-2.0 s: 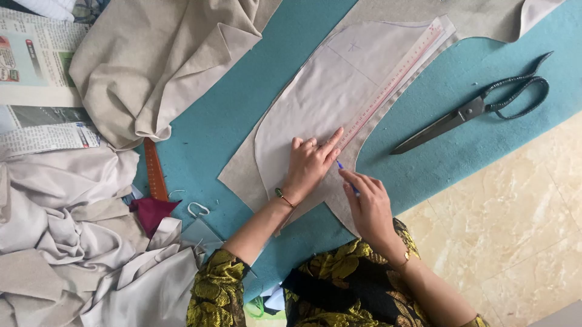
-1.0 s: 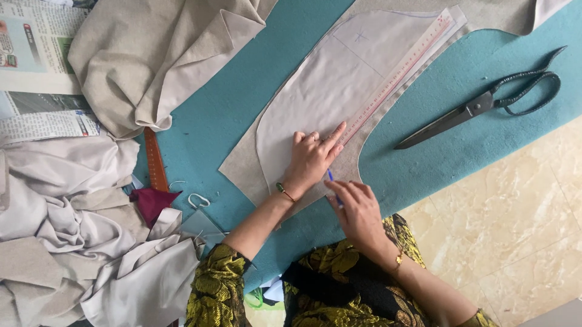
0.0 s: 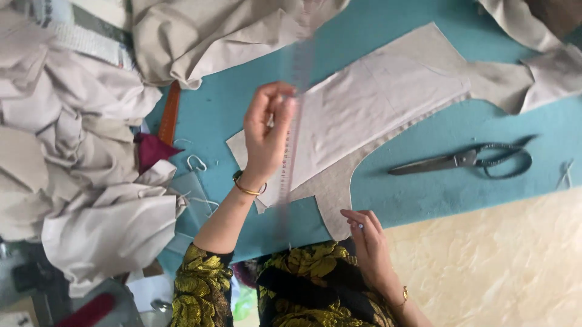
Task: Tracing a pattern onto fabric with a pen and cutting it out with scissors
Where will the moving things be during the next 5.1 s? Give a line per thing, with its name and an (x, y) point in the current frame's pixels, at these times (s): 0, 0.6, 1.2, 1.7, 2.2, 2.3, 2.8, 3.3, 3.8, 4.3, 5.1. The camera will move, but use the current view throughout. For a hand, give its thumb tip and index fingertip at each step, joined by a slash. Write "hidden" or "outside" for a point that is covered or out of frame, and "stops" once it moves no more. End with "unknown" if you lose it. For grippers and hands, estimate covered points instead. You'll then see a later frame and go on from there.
long clear ruler with red markings: (293, 127) (336, 157) (388, 79) (391, 102) (385, 90) (380, 89) (403, 75) (425, 68) (474, 50) (477, 28) (372, 1)
blue pen: (360, 226) (424, 162) (480, 106) (465, 104) (473, 99) (474, 96) (491, 92) (507, 92) (536, 85) (526, 57) (426, 61)
pale curved fabric pattern piece: (368, 104) (368, 104) (339, 121) (338, 119) (358, 109) (361, 106) (375, 99) (398, 95) (398, 93) (391, 95) (411, 82)
left hand: (288, 101)/(294, 94) (351, 161)/(357, 156) (279, 179)/(264, 186) (263, 189)/(261, 192) (336, 142)/(332, 140) (366, 126)/(365, 126) (426, 119)/(429, 120) (476, 118)/(474, 116) (335, 132)/(333, 133) (320, 134)/(310, 131) (374, 118)/(367, 114)
right hand: (356, 223)/(343, 212) (412, 182)/(427, 152) (457, 113)/(464, 101) (444, 113)/(448, 99) (449, 109)/(456, 94) (450, 106)/(458, 93) (464, 102)/(472, 90) (478, 99)/(488, 89) (508, 88)/(522, 76) (502, 62)/(514, 51) (404, 72)/(404, 50)

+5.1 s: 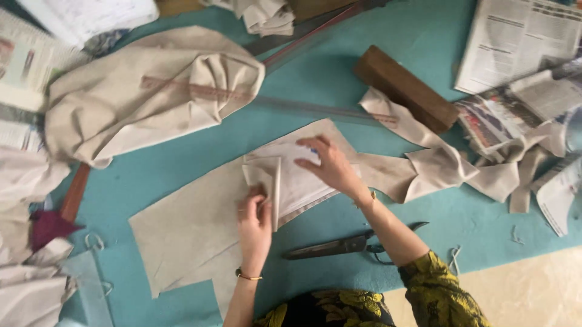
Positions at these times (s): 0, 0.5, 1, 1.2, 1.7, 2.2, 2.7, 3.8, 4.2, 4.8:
blue pen: (316, 153) (437, 138) (400, 150) (387, 155) (359, 164) (383, 121) hidden hidden hidden hidden
pale curved fabric pattern piece: (291, 177) (349, 163) (429, 102) (466, 75) (474, 75) (484, 75) (484, 75) (484, 75) (484, 75) hidden
beige fabric piece with trailing strip: (214, 218) (214, 218) (214, 218) (214, 218) (275, 187) (330, 166) outside (423, 11) (423, 11) hidden
large black tailor's scissors: (355, 243) (355, 243) (355, 243) (355, 243) (355, 243) (355, 243) (355, 243) (347, 107) (342, 103) (342, 103)
left hand: (270, 203)/(264, 198) (298, 215)/(297, 206) (168, 258)/(142, 262) (166, 256)/(136, 264) (232, 218)/(229, 216) (337, 224)/(328, 197) (333, 265)/(328, 243) (274, 242)/(262, 223) (254, 248)/(237, 230) (266, 293)/(271, 282)
right hand: (296, 162)/(296, 143) (418, 140)/(412, 128) unknown

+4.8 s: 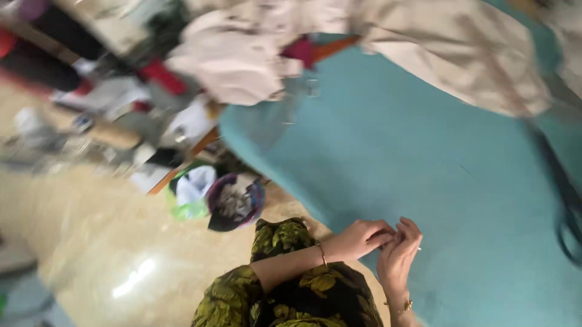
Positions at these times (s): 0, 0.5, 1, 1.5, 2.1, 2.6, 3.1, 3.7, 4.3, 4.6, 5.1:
blue pen: hidden hidden (322, 188) (353, 215) (346, 233) (325, 216) (328, 214) (319, 215) (179, 99) (179, 96) hidden
left hand: (391, 239)/(396, 237) (217, 157)/(216, 152) (300, 197)/(303, 199) (175, 108)/(172, 107) (202, 109)/(193, 100) (294, 169)/(299, 165) (302, 178)/(310, 180) (293, 183)/(301, 190) (159, 80)/(152, 81) (164, 88)/(150, 75) (304, 180)/(298, 164)
right hand: (399, 236)/(399, 228) (359, 199)/(367, 188) (323, 197)/(323, 183) (340, 206)/(337, 200) (333, 222)/(326, 211) (307, 211)/(313, 211) (312, 206)/(317, 210) (299, 209)/(308, 199) (371, 238)/(381, 224) (395, 250)/(406, 238) (384, 251)/(390, 238)

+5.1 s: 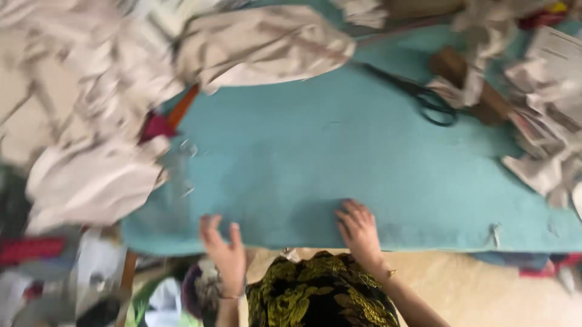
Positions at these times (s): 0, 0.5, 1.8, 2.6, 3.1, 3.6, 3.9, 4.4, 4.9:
narrow white strip: hidden hidden outside outside outside outside (581, 83) (462, 163) (415, 179)
left hand: (233, 226)/(219, 218) (381, 191)/(377, 177) (392, 170)/(385, 160) (391, 167)/(384, 158) (394, 167)/(386, 159) (398, 161)/(391, 151) (411, 157)/(401, 147) (436, 181)/(428, 172) (364, 195)/(357, 184)
right hand: (340, 223)/(336, 210) (450, 211)/(448, 203) (574, 43)/(571, 41) outside/(581, 40) outside/(579, 48) unknown

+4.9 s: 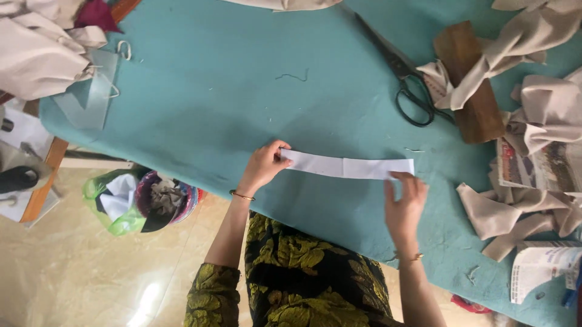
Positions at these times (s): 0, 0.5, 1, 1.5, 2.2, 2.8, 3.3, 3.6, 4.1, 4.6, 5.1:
narrow white strip: (346, 167) (343, 167) (387, 191) (339, 178) (337, 183) (362, 193) (411, 215) (411, 219) outside hidden hidden
left hand: (291, 164)/(290, 150) (283, 155)/(283, 143) (278, 147)/(277, 141) (293, 150)/(288, 143) (313, 155)/(309, 144) (358, 194)/(353, 189) (401, 195)/(406, 194) (411, 206)/(414, 205) (389, 203)/(389, 206) (429, 223)/(439, 225) (300, 266)/(315, 260)
right hand: (388, 183)/(393, 175) (391, 169)/(392, 168) (501, 186)/(496, 191) (340, 183)/(339, 174) (376, 192)/(381, 194) (379, 202)/(387, 184) (438, 225)/(439, 210) (435, 210)/(432, 206) outside (437, 191)/(413, 176) outside

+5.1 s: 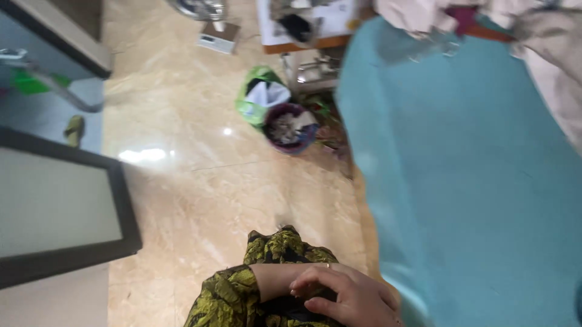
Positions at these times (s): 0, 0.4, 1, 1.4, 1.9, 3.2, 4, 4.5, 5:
large white interfacing sheet: (266, 94) (266, 94) (266, 94) (266, 94) (266, 97) (245, 73) (439, 139) (579, 109) outside
left hand: (414, 283)/(418, 293) (307, 240)/(314, 250) (247, 124)/(264, 130) (250, 167)/(239, 164) (251, 158)/(234, 152) (218, 120)/(212, 109) (335, 96)/(339, 94) (518, 15)/(510, 17) (493, 188)/(507, 190)
right hand: (299, 301)/(292, 288) (181, 266)/(174, 265) unknown

